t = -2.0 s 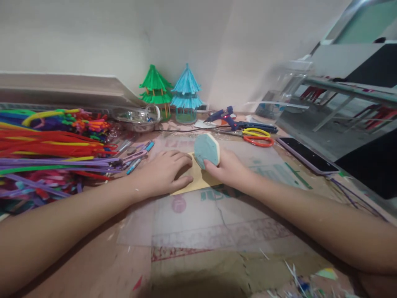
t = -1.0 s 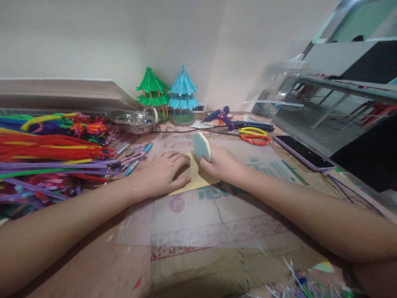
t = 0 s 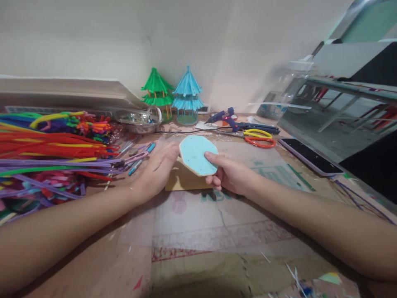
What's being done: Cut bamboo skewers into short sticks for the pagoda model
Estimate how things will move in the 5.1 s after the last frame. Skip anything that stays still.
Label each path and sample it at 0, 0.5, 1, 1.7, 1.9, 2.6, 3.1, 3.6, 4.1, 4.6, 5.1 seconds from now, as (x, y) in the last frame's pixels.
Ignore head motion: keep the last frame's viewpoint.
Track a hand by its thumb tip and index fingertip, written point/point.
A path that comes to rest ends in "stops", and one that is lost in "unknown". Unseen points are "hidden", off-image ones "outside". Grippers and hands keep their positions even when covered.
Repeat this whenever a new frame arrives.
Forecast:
light blue octagonal foam board: (198, 155) (200, 156) (216, 150) (212, 156) (209, 147) (211, 145) (203, 152) (199, 149) (214, 139) (212, 143) (208, 148)
left hand: (182, 147)/(195, 153) (183, 147)/(179, 163) (195, 171)/(194, 167) (195, 176)/(194, 174) (194, 176)/(193, 172) (194, 170)/(188, 167) (188, 155)/(181, 165) (186, 152)/(174, 167) (188, 160)/(187, 171) (190, 177)/(192, 173) (192, 178)/(191, 174)
right hand: (200, 153)/(202, 166) (204, 155)/(201, 159) (209, 152)/(211, 154) (210, 161)/(204, 155) (213, 154)/(206, 147) (210, 145)/(213, 150) (201, 155)/(202, 159) (207, 146)/(202, 154) (207, 148)/(207, 153) (205, 151)/(209, 158) (205, 159)/(203, 155)

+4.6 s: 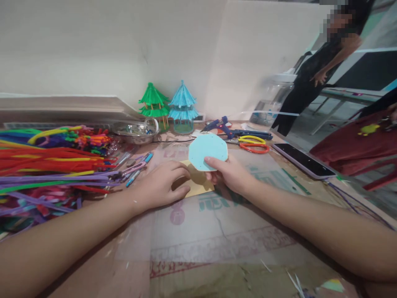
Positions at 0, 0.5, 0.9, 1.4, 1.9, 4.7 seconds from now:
light blue octagonal foam board: (208, 152) (205, 157) (201, 155) (208, 165) (210, 152) (188, 150)
yellow sandpaper sheet: (189, 180) (188, 180) (187, 180) (187, 181) (187, 180) (176, 192)
left hand: (188, 186)/(189, 181) (190, 187)/(189, 183) (190, 187)/(189, 183) (190, 187)/(189, 183) (189, 187)/(189, 183) (176, 159)/(181, 162)
right hand: (201, 160)/(205, 166) (202, 167)/(200, 163) (201, 167)/(199, 166) (204, 174)/(202, 174) (208, 156)/(216, 161) (156, 204)/(167, 215)

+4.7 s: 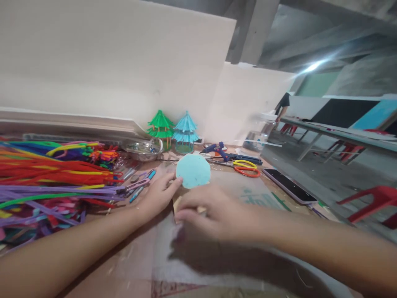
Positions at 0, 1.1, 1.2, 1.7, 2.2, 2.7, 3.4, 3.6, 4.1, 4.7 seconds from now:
light blue octagonal foam board: (193, 171) (205, 181) (206, 182) (206, 179) (209, 182) (206, 182) (206, 184) (214, 172) (204, 180) (208, 178)
yellow sandpaper sheet: (186, 207) (186, 199) (186, 200) (186, 200) (186, 199) (187, 199) (186, 199) (187, 199) (186, 202) (187, 197)
left hand: (182, 178)/(185, 181) (191, 202)/(190, 196) (191, 202)/(190, 196) (191, 202)/(192, 190) (192, 203)/(189, 197) (192, 203)/(189, 198) (192, 204)/(189, 200) (193, 201)/(191, 196) (191, 187)/(186, 191) (193, 205)/(194, 198)
right hand: (171, 216)/(177, 228) (204, 185)/(202, 175) (205, 184)/(202, 178) (212, 187)/(215, 178) (208, 185)/(205, 169) (204, 189)/(201, 182) (203, 194)/(201, 189) (208, 175)/(211, 178) (202, 186)/(205, 188) (205, 185)/(207, 188)

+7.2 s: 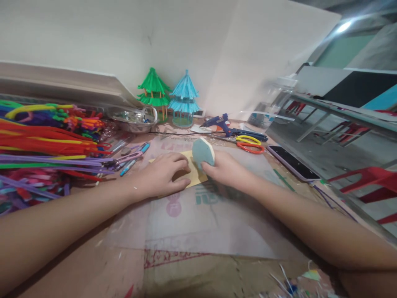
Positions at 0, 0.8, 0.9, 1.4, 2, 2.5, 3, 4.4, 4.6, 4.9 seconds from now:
light blue octagonal foam board: (203, 154) (203, 149) (200, 150) (199, 151) (197, 150) (196, 147) (208, 152) (204, 151) (209, 160) (204, 150)
left hand: (189, 180)/(188, 174) (189, 166)/(186, 159) (192, 169)/(185, 158) (189, 160)/(181, 165) (188, 159)/(185, 157) (178, 152)/(172, 159) (181, 162)/(180, 161) (189, 176)/(188, 171) stops
right hand: (203, 164)/(202, 168) (202, 154)/(202, 160) (199, 157)/(201, 164) (196, 160)/(198, 169) (191, 164)/(198, 178) (195, 156)/(202, 163) (207, 156)/(206, 150) (203, 164)/(198, 158) (206, 172)/(203, 173) (203, 162)/(200, 161)

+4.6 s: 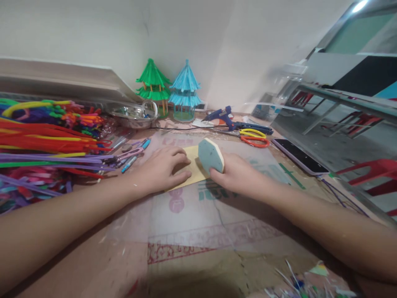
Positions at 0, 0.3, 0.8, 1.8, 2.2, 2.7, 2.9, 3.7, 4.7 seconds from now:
light blue octagonal foam board: (211, 156) (205, 145) (212, 154) (210, 136) (197, 146) (198, 145) (202, 142) (206, 155) (208, 142)
left hand: (190, 172)/(189, 167) (190, 173)/(189, 166) (189, 174)/(190, 166) (189, 160)/(189, 159) (194, 163)/(192, 158) (186, 154)/(186, 162) (186, 153)/(185, 165) (193, 177)/(194, 174) (186, 158)/(187, 157)
right hand: (207, 168)/(205, 168) (204, 158)/(201, 157) (209, 163)/(206, 165) (213, 137)/(213, 149) (201, 150)/(203, 156) (201, 152)/(202, 156) (201, 154)/(204, 151) (204, 162)/(201, 162) (208, 142)/(211, 148)

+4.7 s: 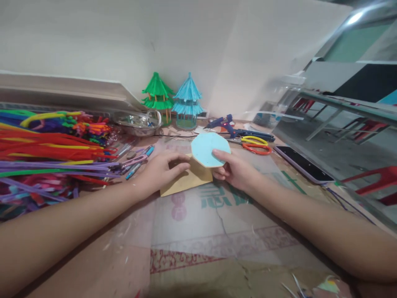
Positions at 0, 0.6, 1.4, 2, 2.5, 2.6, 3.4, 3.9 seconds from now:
light blue octagonal foam board: (211, 150) (205, 154) (205, 154) (210, 148) (204, 153) (205, 154) (202, 152) (203, 156)
left hand: (189, 165)/(190, 165) (184, 155)/(185, 167) (190, 160)/(185, 164) (188, 169)/(189, 161) (191, 178)/(192, 176) stops
right hand: (211, 150)/(214, 156) (205, 159)/(208, 162) (204, 159)/(209, 170) (208, 155)/(212, 142) (205, 164)/(200, 144) (205, 165)/(201, 147) (205, 164)/(197, 137) (204, 168)/(198, 141)

